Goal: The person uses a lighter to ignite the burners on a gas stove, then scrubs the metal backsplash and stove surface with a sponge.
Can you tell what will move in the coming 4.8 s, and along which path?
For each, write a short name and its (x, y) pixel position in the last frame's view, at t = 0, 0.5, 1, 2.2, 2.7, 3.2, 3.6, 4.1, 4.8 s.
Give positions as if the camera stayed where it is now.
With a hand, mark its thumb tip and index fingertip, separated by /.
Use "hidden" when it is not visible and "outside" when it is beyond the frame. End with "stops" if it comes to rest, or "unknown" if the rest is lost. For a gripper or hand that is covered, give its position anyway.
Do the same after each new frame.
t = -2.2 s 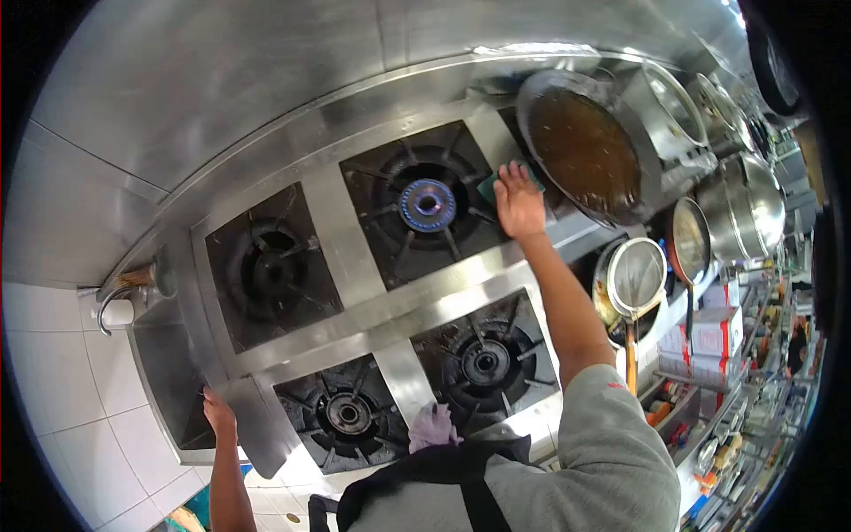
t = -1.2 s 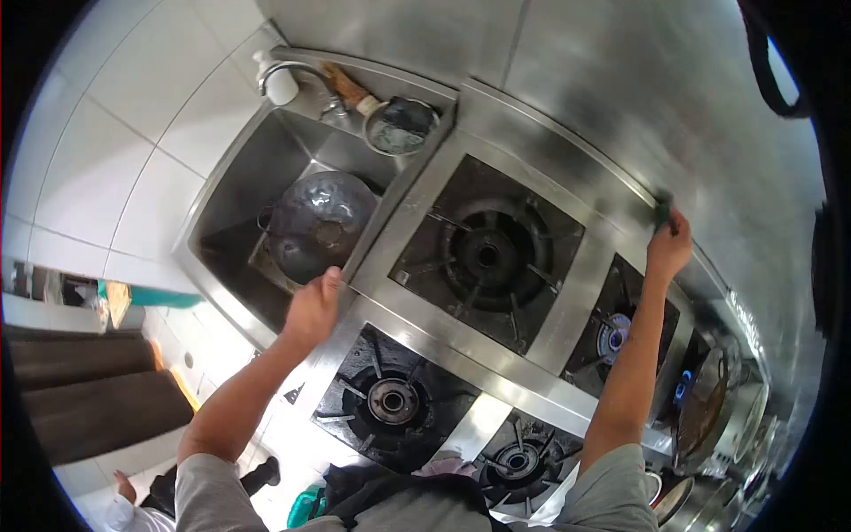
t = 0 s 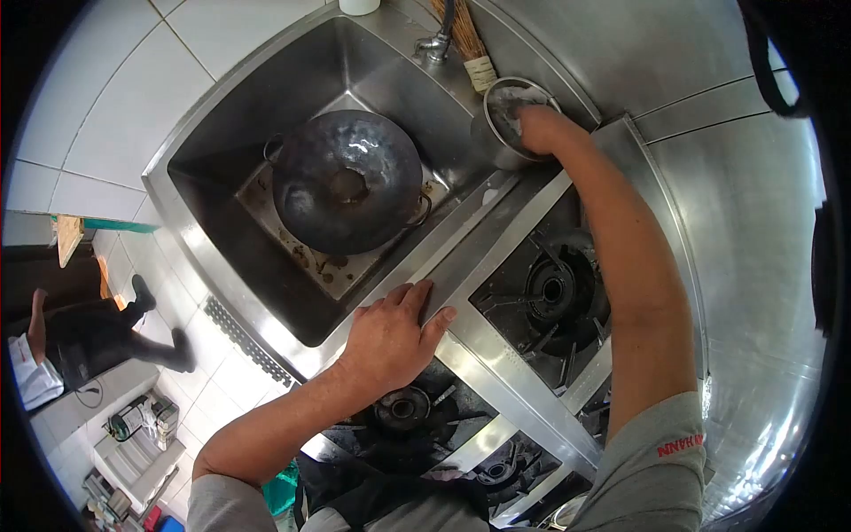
green scouring pad: (519, 117) (575, 119) (485, 86) (738, 316) (778, 396) (756, 389) (736, 383) (776, 377) hidden
left hand: (446, 311)/(421, 283) (449, 314)/(427, 286) (455, 315)/(432, 288) (417, 310)/(403, 302) (421, 304)/(392, 290) (396, 284)/(371, 269) (398, 289)/(368, 279) unknown
right hand: (527, 130)/(520, 124) (608, 101)/(602, 109) (532, 84)/(508, 62) (733, 278)/(745, 322) (774, 371)/(788, 389) unknown

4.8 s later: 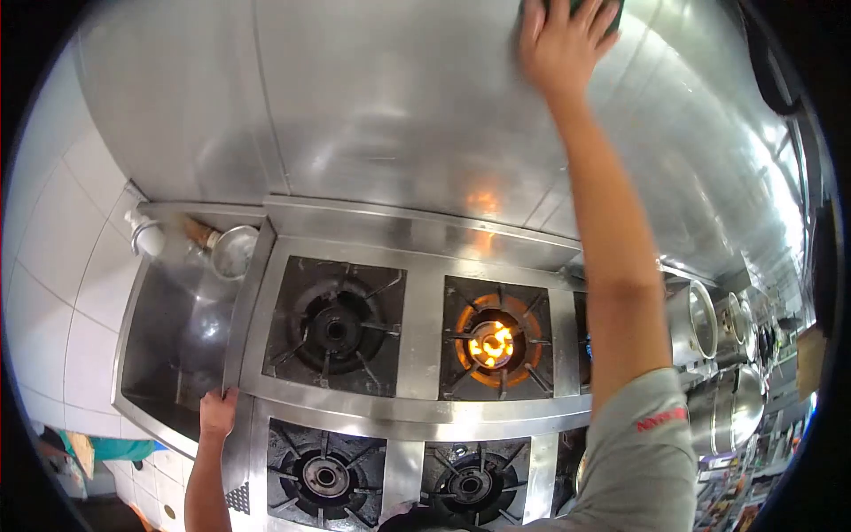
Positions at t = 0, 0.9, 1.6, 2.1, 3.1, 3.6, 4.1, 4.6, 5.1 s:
green scouring pad: (574, 13) (376, 177) (314, 182) (322, 183) (603, 186) (700, 25) (713, 15) outside outside
left hand: (232, 388)/(227, 396) (232, 387)/(225, 386) (232, 389)/(226, 385) (233, 388)/(228, 388) (233, 382)/(224, 397) (231, 384)/(222, 394) (233, 384)/(219, 374) (246, 356)/(225, 322) (245, 358)/(223, 321)
right hand: (533, 13)/outside (376, 213)/(361, 178) (325, 203)/(306, 175) (324, 218)/(307, 191) (558, 148)/(607, 175) (642, 7)/(698, 16) (656, 1)/(707, 7) unknown

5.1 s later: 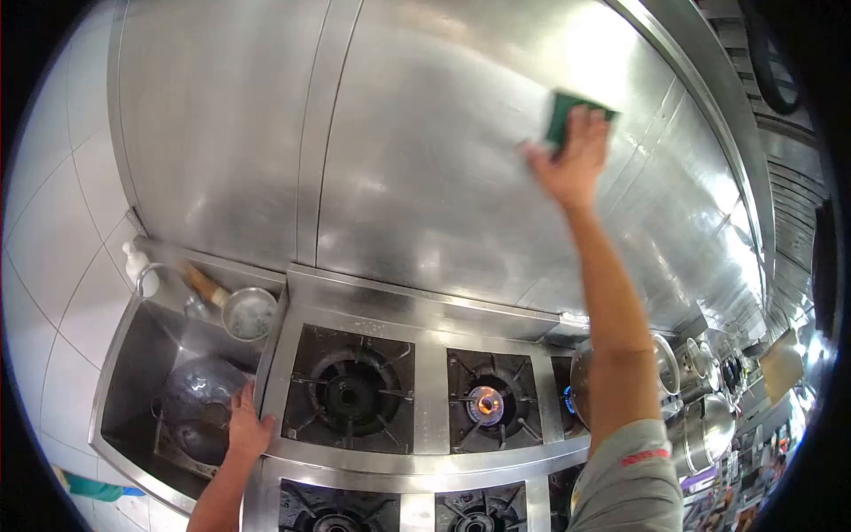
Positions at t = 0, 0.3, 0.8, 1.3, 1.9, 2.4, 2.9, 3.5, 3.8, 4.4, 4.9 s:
green scouring pad: (580, 124) outside outside hidden hidden (459, 232) hidden hidden hidden (363, 258) (280, 388)
dark scrubbing sponge: hidden hidden hidden hidden hidden hidden hidden hidden hidden (210, 296) (263, 372)
left hand: (269, 420)/(246, 383) (273, 421)/(246, 384) (272, 421)/(242, 381) (275, 422)/(243, 382) (270, 418)/(249, 381) (269, 417)/(252, 385) (262, 355)/(241, 342) (267, 318)/(254, 317) (262, 308)/(252, 306) (210, 299)/(211, 293) (248, 394)/(268, 363)
right hand: (529, 140)/(578, 103) (480, 3)/outside outside outside outside (455, 260)/(449, 230) (474, 135)/(507, 97) (490, 135)/(507, 111) (474, 149)/(496, 114) (383, 254)/(378, 251) (276, 354)/(263, 357)

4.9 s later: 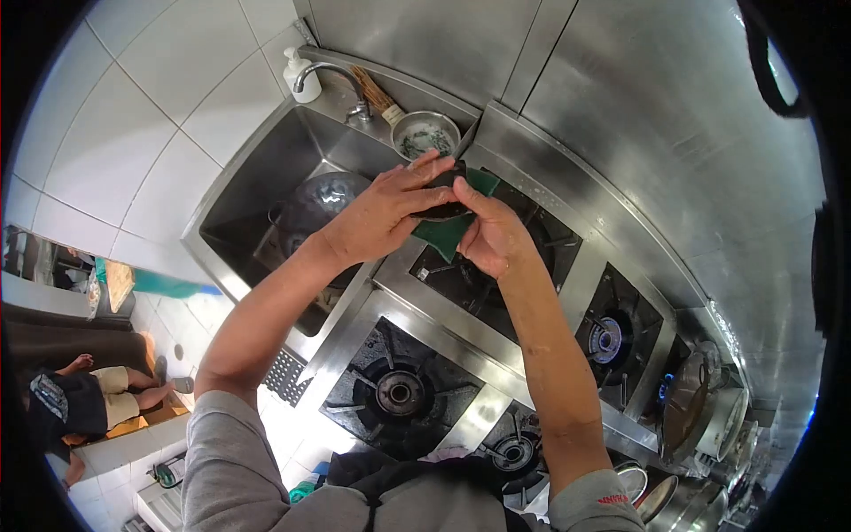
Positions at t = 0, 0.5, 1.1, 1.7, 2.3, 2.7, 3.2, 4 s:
green scouring pad: (455, 215) (422, 93) (433, 119) (708, 9) (579, 124) outside hidden hidden
dark scrubbing sponge: (443, 190) (416, 100) (427, 115) (698, 3) hidden hidden hidden hidden
left hand: (409, 210)/(458, 180) (398, 250)/(395, 209) (389, 243)/(397, 206) (390, 244)/(398, 209) (390, 247)/(400, 211) (390, 244)/(399, 209) (390, 245)/(397, 213) (390, 246)/(389, 224)
right hand: (469, 174)/(447, 174) (434, 102)/(437, 93) (428, 113)/(431, 111) outside/(702, 2) (556, 149)/(558, 112) outside unknown

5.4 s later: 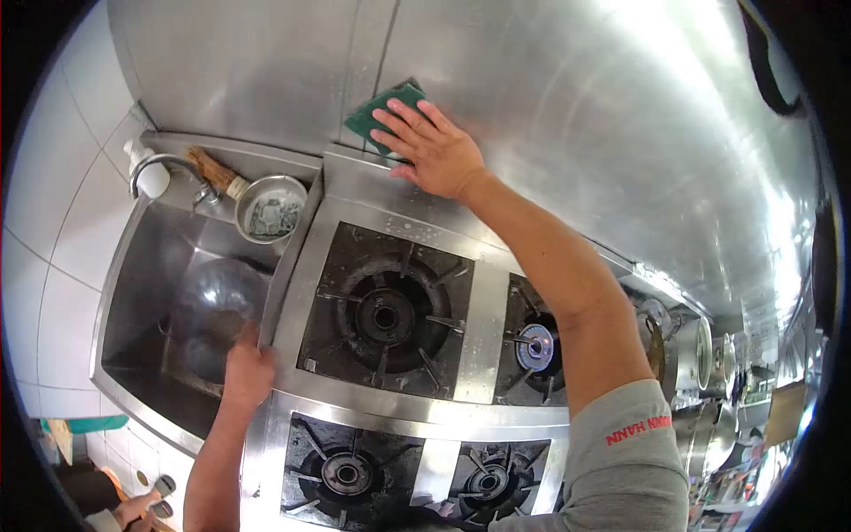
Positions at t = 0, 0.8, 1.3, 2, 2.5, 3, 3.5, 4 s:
green scouring pad: (388, 117) (637, 150) (564, 173) (640, 247) (642, 225) (624, 226) (633, 240) hidden
left hand: (263, 350)/(257, 321) (263, 351)/(262, 332) (263, 349)/(255, 354) (258, 345)/(247, 345) (256, 349)/(244, 350) (256, 347)/(250, 349) (263, 345)/(252, 348) (266, 352)/(250, 341)
right hand: (400, 170)/(383, 128) (599, 165)/(635, 136) (533, 191)/(550, 156) (629, 209)/(645, 240) (603, 194)/(647, 212) (606, 190)/(635, 220) (616, 212)/(640, 239) (770, 132)/(795, 140)

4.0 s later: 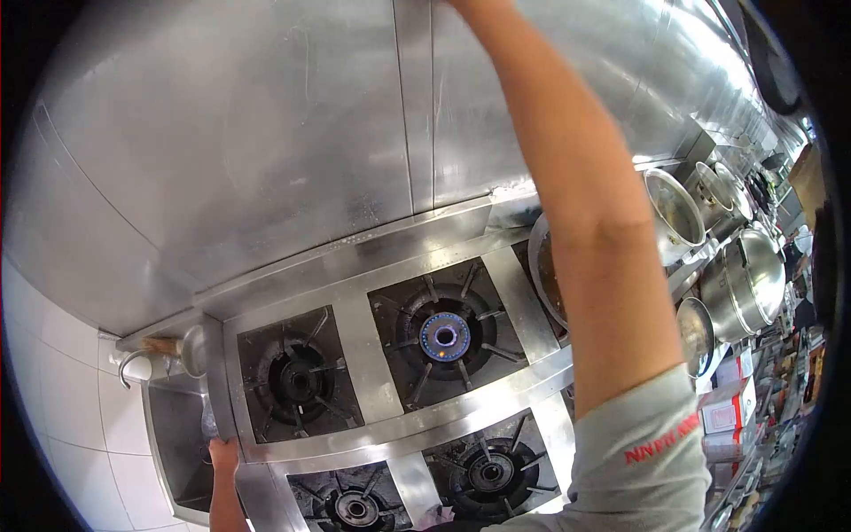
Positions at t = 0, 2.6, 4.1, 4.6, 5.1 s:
green scouring pad: hidden hidden (382, 114) (402, 201) (450, 187)
right hand: outside outside (317, 121)/(403, 87) (353, 214)/(413, 176) (418, 146)/(478, 158)

